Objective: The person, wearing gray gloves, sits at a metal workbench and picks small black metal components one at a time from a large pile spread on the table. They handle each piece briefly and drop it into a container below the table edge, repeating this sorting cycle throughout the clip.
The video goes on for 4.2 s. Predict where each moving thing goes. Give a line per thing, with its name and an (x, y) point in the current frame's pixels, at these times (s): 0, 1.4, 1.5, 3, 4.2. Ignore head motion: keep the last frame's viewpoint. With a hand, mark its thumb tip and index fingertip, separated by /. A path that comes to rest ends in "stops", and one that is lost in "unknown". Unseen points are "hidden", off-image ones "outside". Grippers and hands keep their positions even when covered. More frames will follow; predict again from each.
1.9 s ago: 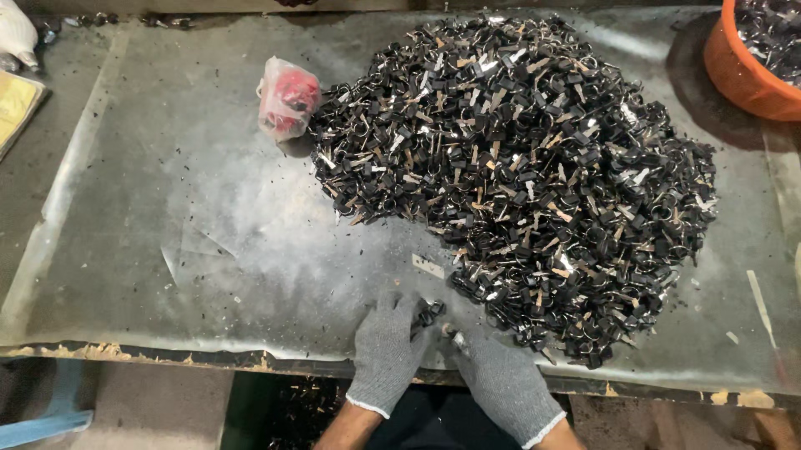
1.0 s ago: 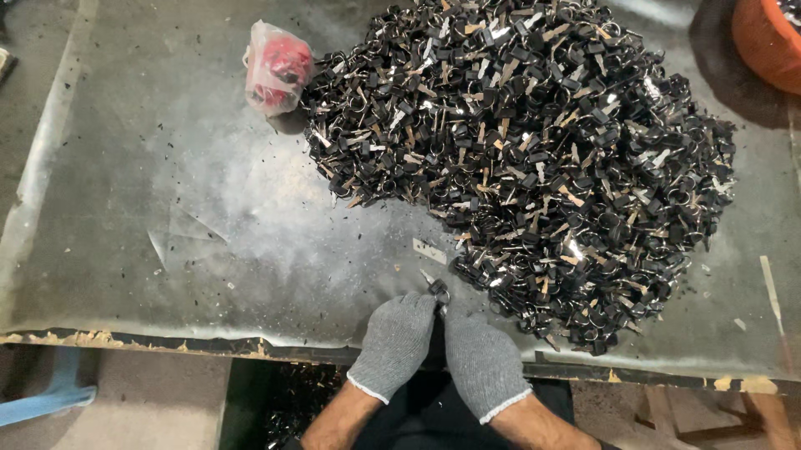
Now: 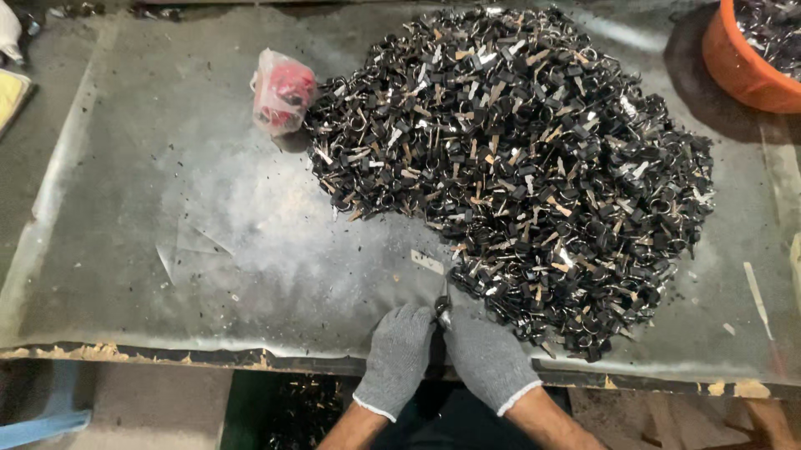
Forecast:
small metal trimming blade: (446, 319) (446, 321) (444, 324) (446, 343) (442, 322)
black-headed keys on a ring: (443, 304) (432, 318) (433, 314) (436, 317) (436, 306)
right hand: (450, 334)/(455, 307) (442, 342)/(449, 319) (449, 334)/(455, 307) (450, 362)/(454, 335) (454, 336)/(458, 322)

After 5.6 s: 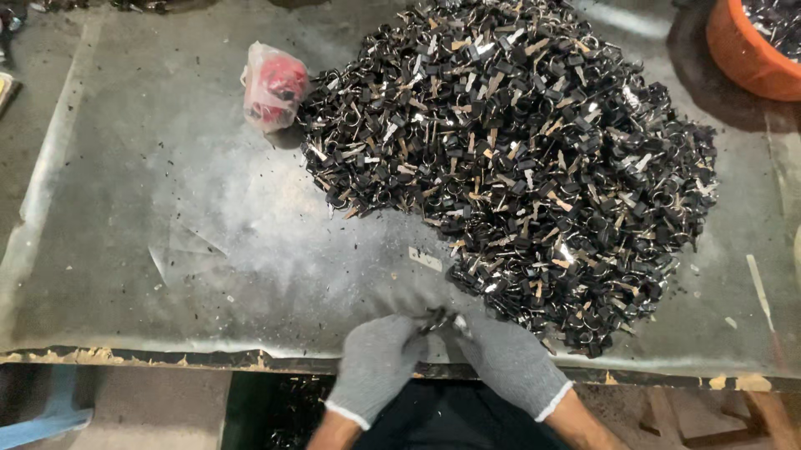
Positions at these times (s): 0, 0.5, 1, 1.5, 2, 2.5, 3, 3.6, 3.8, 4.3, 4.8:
small metal trimming blade: (459, 323) (465, 331) (463, 328) (462, 324) (450, 316) (450, 319) (451, 322) (453, 321) (455, 323) (446, 325) (446, 332)
black-headed keys on a ring: hidden (470, 283) (474, 315) (453, 310) (457, 301) (454, 302) (454, 309) (452, 307) (433, 303) stops
left hand: (414, 341)/(413, 336) (462, 294)/(468, 276) (457, 326)/(453, 313) (442, 326)/(436, 317) (434, 331)/(432, 322) (434, 323)/(435, 317) (433, 329)/(436, 319) (434, 332)/(435, 318) (425, 329)/(423, 296) (428, 334)/(426, 316) (431, 341)/(429, 337)
right hand: (462, 341)/(470, 323) (469, 354)/(473, 320) (470, 357)/(474, 337) (454, 341)/(469, 326) (467, 325)/(470, 308) (466, 326)/(474, 306) (467, 332)/(481, 309) (458, 334)/(477, 295) (468, 339)/(471, 323) (452, 337)/(460, 325) (452, 343)/(459, 327)

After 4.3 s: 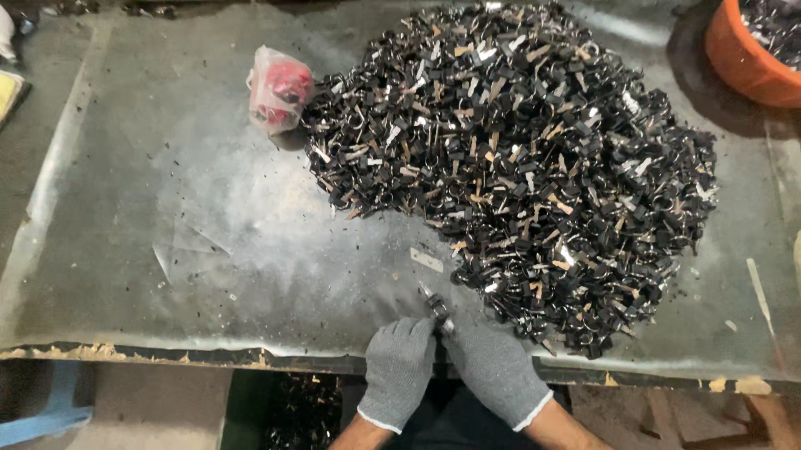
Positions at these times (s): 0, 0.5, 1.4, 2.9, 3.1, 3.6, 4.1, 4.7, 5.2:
small metal trimming blade: (448, 326) (448, 333) (469, 329) (460, 325) (459, 311) (456, 314) (458, 322) (460, 332) (454, 323)
black-headed keys on a ring: (436, 304) (441, 305) (446, 320) (448, 308) (444, 300) (439, 301) (448, 301) (451, 320) (454, 310)
left hand: (430, 335)/(428, 318) (432, 342)/(431, 338) (428, 326)/(434, 308) (432, 328)/(437, 313) (432, 328)/(437, 315) (434, 328)/(438, 315) (430, 331)/(438, 297) (434, 334)/(431, 325) (438, 337)/(435, 335)
right hand: (454, 339)/(462, 327) (454, 344)/(461, 329) (464, 343)/(479, 329) (465, 338)/(473, 323) (462, 320)/(469, 305) (460, 329)/(470, 307) (466, 343)/(468, 298) (466, 347)/(472, 335) (464, 331)/(475, 313)

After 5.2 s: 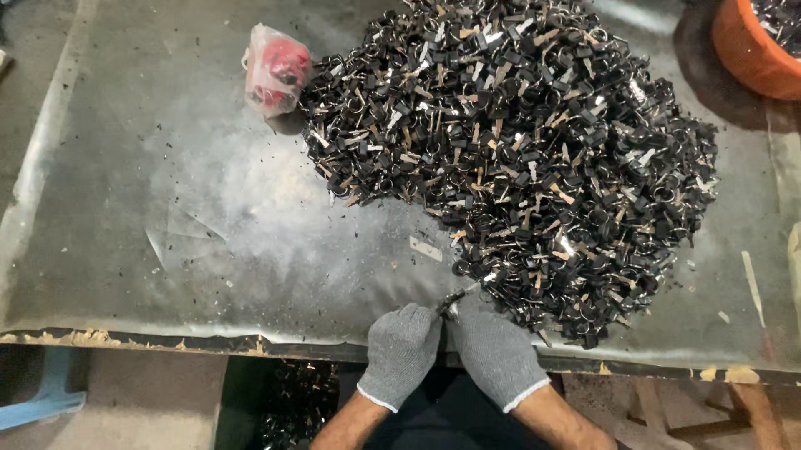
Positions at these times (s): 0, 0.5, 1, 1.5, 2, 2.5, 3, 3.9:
black-headed keys on a ring: hidden (464, 261) (460, 288) (454, 287) (449, 296) stops
left hand: (435, 326)/(432, 323) (465, 278)/(460, 249) (441, 311)/(426, 268) (432, 310)/(433, 301) (433, 311)/(432, 301) (428, 319)/(436, 303) (435, 317)/(435, 309) (429, 320)/(427, 311)
right hand: (461, 320)/(472, 302) (462, 342)/(463, 308) (463, 331)/(475, 288) (465, 323)/(462, 301) (458, 321)/(468, 307) (467, 316)/(472, 309) (457, 322)/(471, 285) (460, 336)/(468, 296)

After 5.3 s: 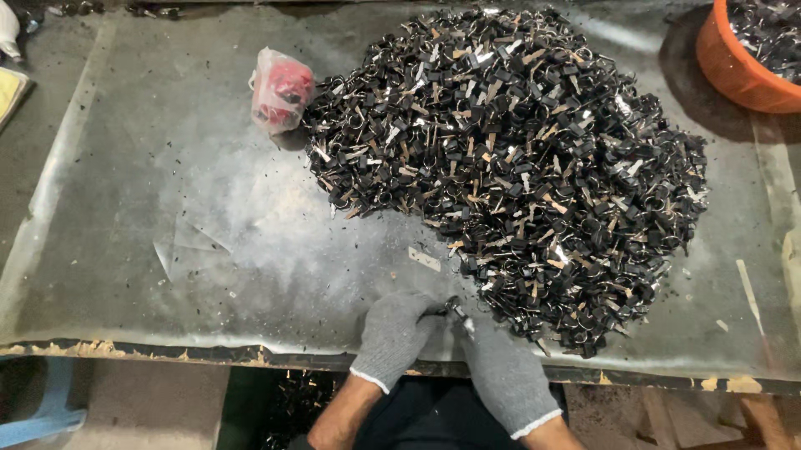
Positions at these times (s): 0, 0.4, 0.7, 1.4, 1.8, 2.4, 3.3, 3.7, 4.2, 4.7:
small metal trimming blade: (467, 324) (448, 319) (446, 315) (448, 316) (449, 317) (440, 325) (446, 333) (449, 319) (452, 319) (448, 337)
black-headed keys on a ring: (449, 306) (446, 306) (441, 298) (449, 304) (449, 301) (442, 299) (440, 315) (439, 310) (442, 313) (446, 324)
left hand: (438, 321)/(440, 308) (428, 325)/(429, 317) (426, 324)/(431, 313) (427, 329)/(432, 314) (432, 323)/(432, 311) (426, 331)/(439, 310) (424, 335)/(419, 332) (428, 334)/(422, 334) (426, 333)/(422, 333) (429, 342)/(426, 338)
right hand: (465, 344)/(476, 327) (455, 337)/(463, 327) (450, 331)/(456, 303) (464, 338)/(468, 304) (452, 335)/(460, 316) (448, 339)/(449, 325) (455, 344)/(460, 317) (453, 325)/(459, 316) (452, 329)/(457, 314) (466, 351)/(467, 334)

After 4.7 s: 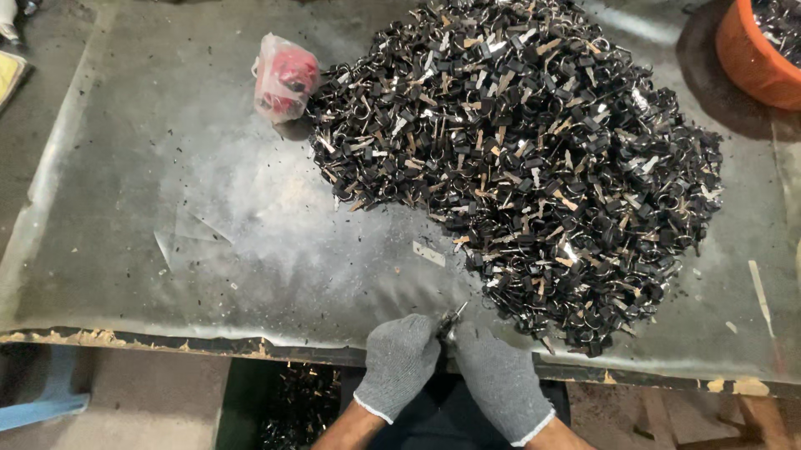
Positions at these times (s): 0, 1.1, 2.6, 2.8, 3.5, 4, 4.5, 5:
small metal trimming blade: (452, 334) (469, 334) (460, 315) (453, 310) hidden hidden hidden (478, 341)
black-headed keys on a ring: (449, 321) (394, 345) hidden hidden hidden hidden hidden hidden
black-headed keys on a ring: hidden hidden (448, 300) (449, 297) (459, 304) (461, 318) (463, 333) (444, 306)
left hand: (432, 339)/(429, 335) (370, 360)/(368, 351) (440, 320)/(437, 308) (435, 312)/(436, 306) (437, 337)/(445, 300) (444, 293)/(446, 271) (457, 345)/(454, 331) (444, 331)/(433, 292)
right hand: (470, 349)/(471, 331) (464, 349)/(471, 334) (454, 329)/(465, 305) (464, 328)/(471, 320) (461, 332)/(468, 292) (442, 288)/(445, 256) (454, 318)/(454, 284) (470, 348)/(485, 324)

